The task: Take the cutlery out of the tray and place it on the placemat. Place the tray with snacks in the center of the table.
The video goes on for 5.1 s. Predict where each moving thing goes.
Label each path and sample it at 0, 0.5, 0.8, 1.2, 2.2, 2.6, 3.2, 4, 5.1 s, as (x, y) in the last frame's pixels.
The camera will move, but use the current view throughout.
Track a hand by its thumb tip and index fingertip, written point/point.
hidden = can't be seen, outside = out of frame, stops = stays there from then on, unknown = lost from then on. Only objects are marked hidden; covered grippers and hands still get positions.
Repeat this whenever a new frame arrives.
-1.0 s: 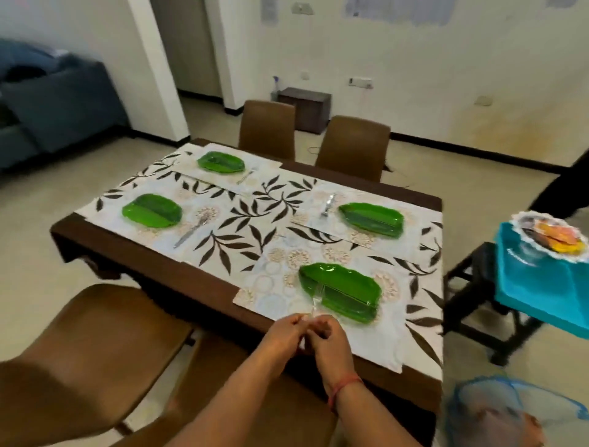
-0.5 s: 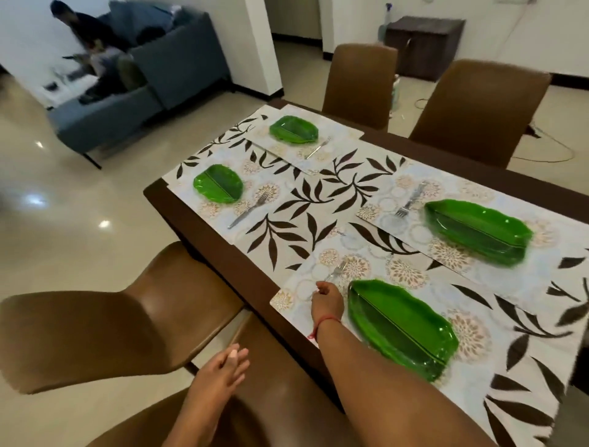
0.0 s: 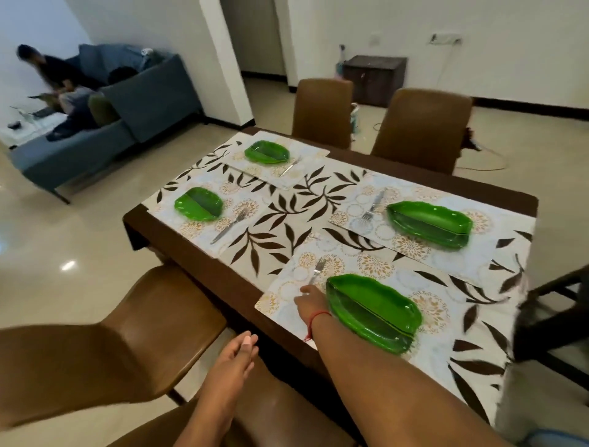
ornate silver tray with snack packets: outside outside outside outside outside outside outside outside (557, 160)
left hand: (249, 339)/(251, 332) outside/(352, 439) outside unknown
right hand: (299, 300)/(298, 291) outside outside unknown

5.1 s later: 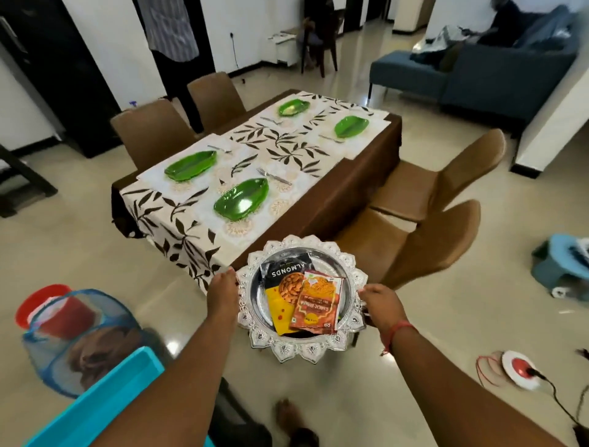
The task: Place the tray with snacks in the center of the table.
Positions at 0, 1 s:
ornate silver tray with snack packets: (300, 298) (280, 126)
left hand: (235, 271)/(240, 280) (204, 134)/(203, 138)
right hand: (357, 291)/(356, 295) (306, 118)/(308, 122)

